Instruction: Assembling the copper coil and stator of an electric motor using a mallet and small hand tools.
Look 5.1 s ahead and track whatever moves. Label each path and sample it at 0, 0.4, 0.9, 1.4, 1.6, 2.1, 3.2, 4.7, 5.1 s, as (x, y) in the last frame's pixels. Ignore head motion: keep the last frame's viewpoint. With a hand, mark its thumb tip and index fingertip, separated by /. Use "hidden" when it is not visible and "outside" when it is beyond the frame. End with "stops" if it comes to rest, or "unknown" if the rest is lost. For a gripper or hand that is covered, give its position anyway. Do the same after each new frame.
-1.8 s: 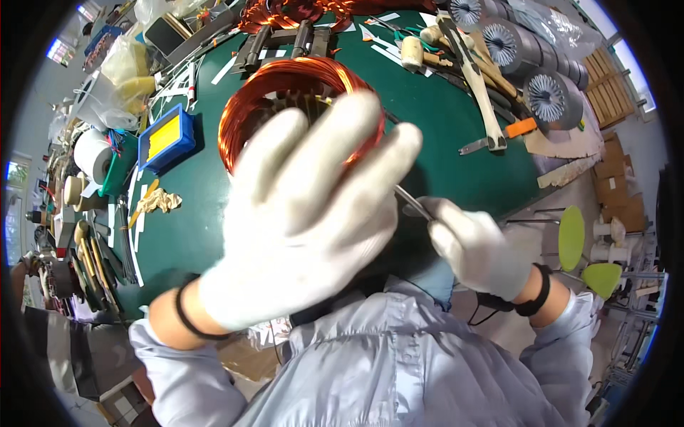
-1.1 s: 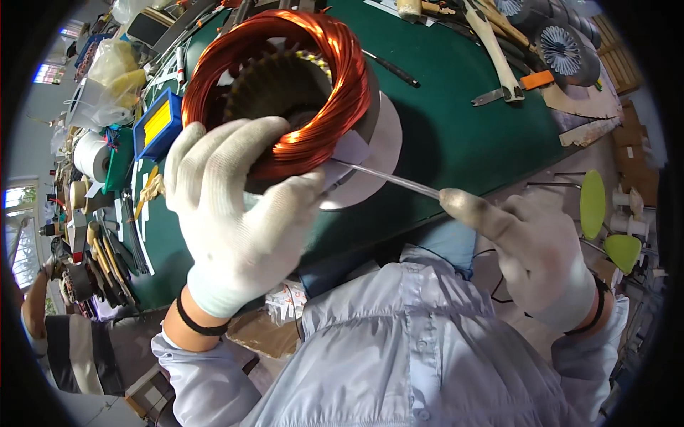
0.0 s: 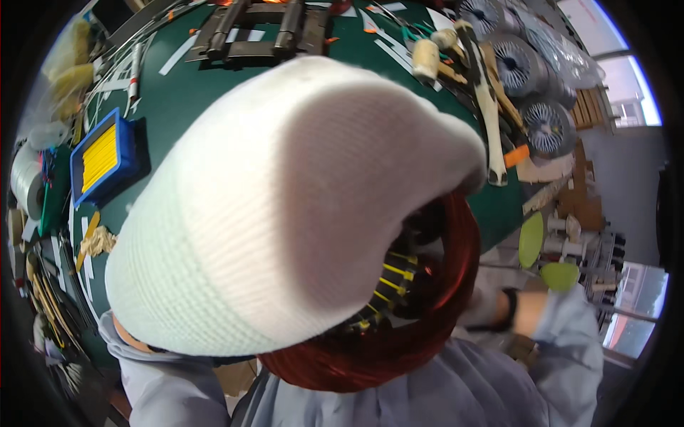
stator with copper coil: (358, 272) (430, 335) (337, 253) (353, 268) (360, 271) (360, 275) (364, 276) (353, 241) (372, 248)
thin pointed metal tool: (402, 278) (396, 271) (451, 298) (442, 306) (446, 284) (437, 295) hidden (455, 288) (449, 262)
white insulation paper piece: (449, 332) (474, 341) (372, 325) (421, 288) (443, 271) (413, 310) hidden (430, 296) (469, 283)
left hand: (368, 203)/(440, 188) (398, 298)/(509, 284) (293, 338)/(338, 342) (357, 318)/(386, 334) (383, 293)/(421, 304) (349, 335)/(380, 341) (382, 179)/(438, 148) (381, 317)/(408, 321) (430, 310)/(449, 316)
right hand: (435, 299)/(417, 293) (438, 306)/(418, 283) (487, 329)/(472, 313) (500, 327)/(481, 315) (512, 319)/(492, 304) (516, 324)/(490, 309) (476, 313)/(446, 297) (505, 323)/(488, 307) (500, 307)/(472, 282)

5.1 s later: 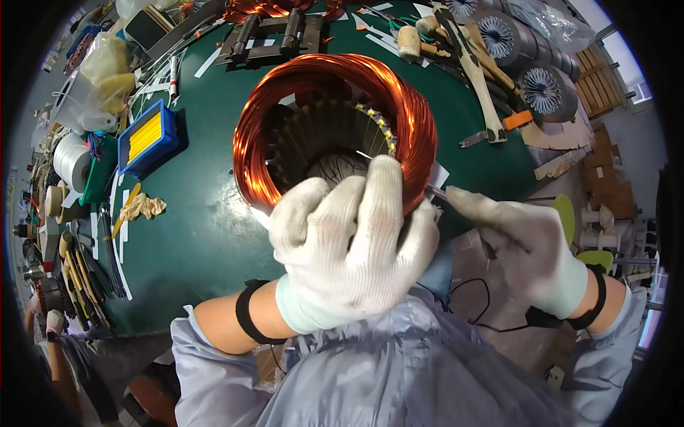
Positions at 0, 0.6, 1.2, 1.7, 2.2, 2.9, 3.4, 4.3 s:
stator with copper coil: (335, 144) (352, 177) (319, 138) (320, 142) (337, 136) (346, 137) (346, 137) (335, 143)
thin pointed metal tool: (436, 191) (436, 183) (435, 175) (419, 243) (423, 177) (414, 176) (462, 137) (379, 74)
white insulation paper piece: (436, 179) (433, 168) (430, 156) (372, 222) (433, 173) (443, 177) (184, 99) hidden
left hand: (404, 212)/(414, 204) (344, 116)/(385, 88) (392, 188)/(413, 171) (325, 242)/(340, 232) (402, 241)/(415, 196) (381, 160)/(431, 119) (192, 138)/(148, 70) (219, 190)/(203, 134)
right hand: (504, 243)/(460, 205) (455, 253)/(434, 232) (484, 219)/(465, 191) (494, 282)/(468, 258) (468, 210)/(437, 173) (452, 215)/(437, 172) (495, 172)/(482, 152) (415, 116)/(384, 120)

